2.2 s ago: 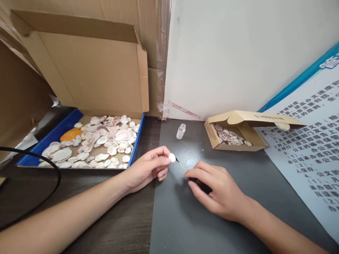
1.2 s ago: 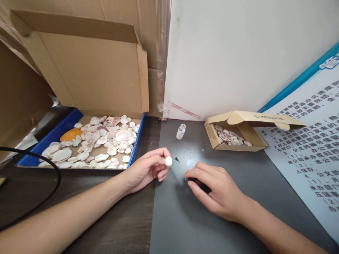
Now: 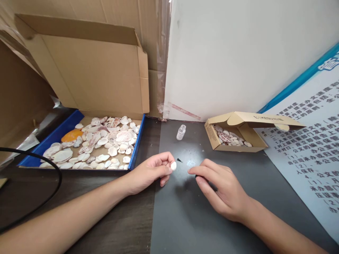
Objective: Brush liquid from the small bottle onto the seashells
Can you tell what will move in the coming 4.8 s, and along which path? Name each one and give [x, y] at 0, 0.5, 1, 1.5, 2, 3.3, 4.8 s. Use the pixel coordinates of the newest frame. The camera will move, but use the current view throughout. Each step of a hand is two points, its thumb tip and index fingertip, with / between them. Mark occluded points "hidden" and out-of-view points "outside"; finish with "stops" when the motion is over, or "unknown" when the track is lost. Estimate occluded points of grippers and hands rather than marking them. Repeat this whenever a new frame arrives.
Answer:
black-capped applicator brush: [196, 176] [193, 185] [197, 182] stops
right hand: [201, 178]/[190, 176] [194, 188]/[187, 184] [197, 184]/[191, 182] [196, 180]/[190, 177] stops

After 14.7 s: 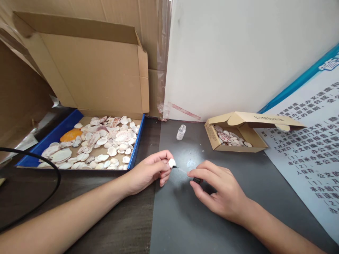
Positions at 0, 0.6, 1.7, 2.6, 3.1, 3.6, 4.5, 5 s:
small round white seashell: [172, 163] [172, 163] [172, 163] [172, 163] [127, 133] hidden hidden hidden
left hand: [174, 166]/[170, 167] [174, 165]/[170, 166] [176, 162]/[170, 166] [174, 164]/[169, 165] [124, 143]/[118, 151] [110, 152]/[111, 158] [104, 163]/[110, 170] unknown

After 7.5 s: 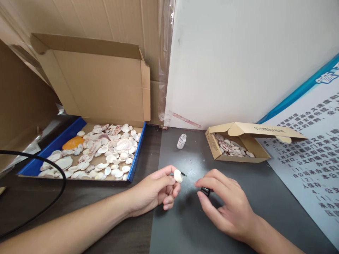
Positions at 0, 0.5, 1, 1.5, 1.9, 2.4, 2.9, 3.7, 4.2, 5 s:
left hand: [180, 180]/[175, 181] [183, 179]/[176, 181] [183, 181]/[176, 182] [185, 185]/[175, 183] [185, 183]/[175, 182] [182, 182]/[175, 183] [182, 182]/[175, 183] [182, 183]/[175, 182] stops

